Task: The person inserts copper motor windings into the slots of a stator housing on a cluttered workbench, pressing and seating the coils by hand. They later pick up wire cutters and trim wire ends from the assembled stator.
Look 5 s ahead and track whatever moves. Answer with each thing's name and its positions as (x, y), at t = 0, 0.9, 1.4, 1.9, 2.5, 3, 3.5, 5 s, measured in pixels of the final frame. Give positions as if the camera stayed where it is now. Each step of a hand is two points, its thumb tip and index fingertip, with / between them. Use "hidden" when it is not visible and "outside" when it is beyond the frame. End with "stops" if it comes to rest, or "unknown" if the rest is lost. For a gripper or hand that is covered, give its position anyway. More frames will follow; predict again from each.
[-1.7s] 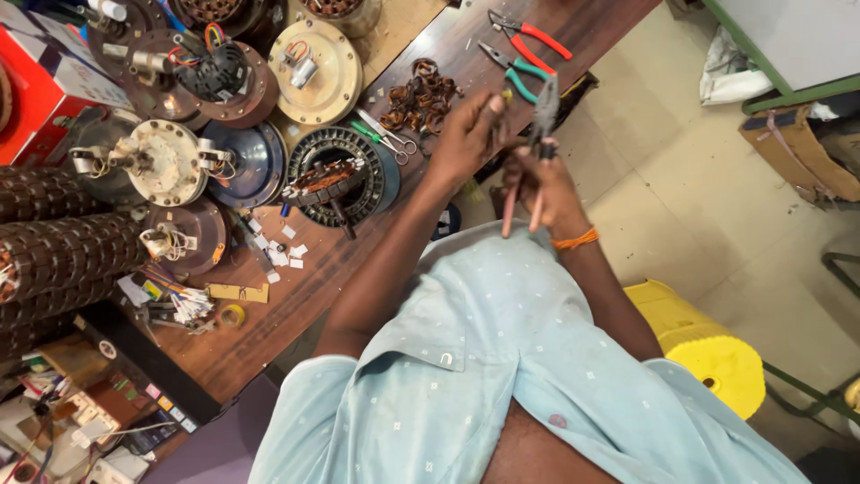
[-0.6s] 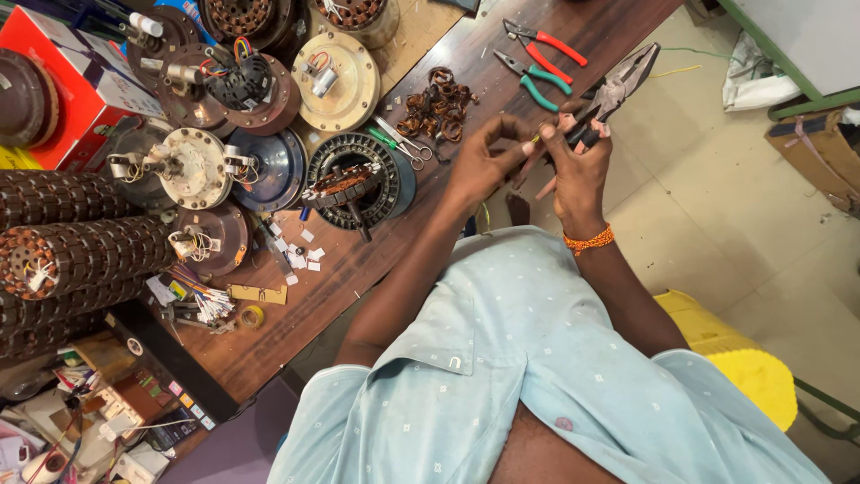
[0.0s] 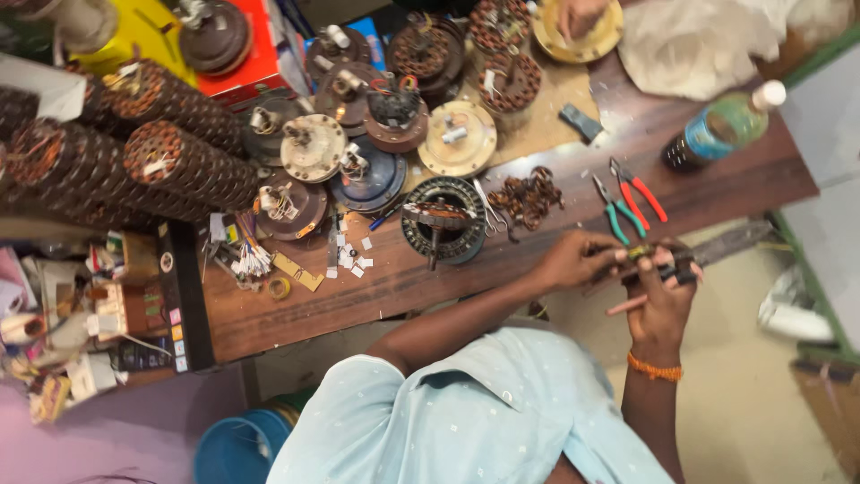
large pliers with pink handles: (685, 262) (687, 267) (687, 272) (694, 279) (709, 314) (670, 265) (617, 278) (593, 292)
thin yellow and green wires: (632, 253) (611, 254) (613, 261) (608, 276) (629, 296) (591, 248) (546, 266) (566, 269)
left hand: (621, 256)/(627, 254) (597, 254)/(603, 254) (604, 264)/(608, 267) (599, 277)/(595, 285) (613, 303)/(640, 290) (592, 239)/(593, 245) (570, 245)/(565, 252) (593, 272)/(574, 270)
right hand: (641, 258)/(663, 241) (635, 267)/(655, 260) (620, 269)/(655, 254) (622, 277)/(662, 246) (657, 289)/(679, 289) (621, 271)/(633, 262) (596, 282)/(590, 272) (569, 314)/(574, 311)

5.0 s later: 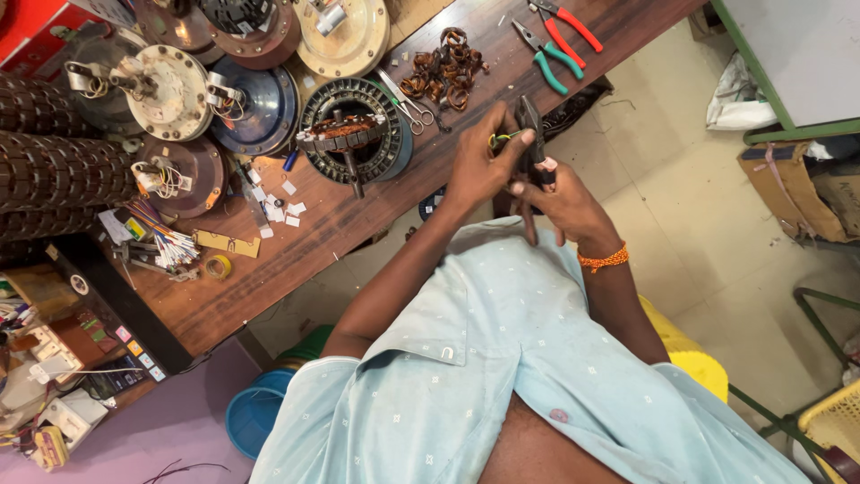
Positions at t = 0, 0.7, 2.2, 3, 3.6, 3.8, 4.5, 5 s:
large pliers with pink handles: (535, 155) (536, 129) (617, 58) (516, 120) (507, 117) (490, 128) (602, 83) (541, 111)
thin yellow and green wires: (500, 140) (518, 126) (530, 107) (473, 103) (475, 104) (453, 111) (443, 89) (492, 130)
left hand: (528, 134)/(508, 138) (518, 79)/(501, 90) (543, 100)/(537, 87) (494, 101)/(494, 99) (496, 101)/(481, 97) (476, 97)/(471, 112) (461, 80)/(432, 59) (505, 137)/(499, 106)
right hand: (516, 187)/(521, 182) (512, 177)/(519, 142) (559, 82)/(572, 67) (511, 150)/(506, 119) (484, 161)/(493, 134) (486, 166)/(478, 132) (566, 100)/(586, 77) (508, 109)/(519, 103)

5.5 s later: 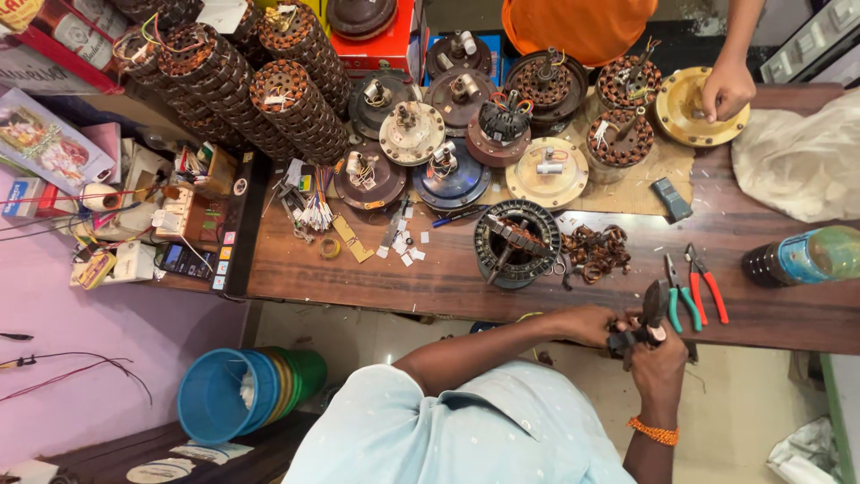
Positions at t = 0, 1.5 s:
thin yellow and green wires: (598, 323) (602, 303)
left hand: (638, 348)/(636, 330) (624, 302)/(621, 299)

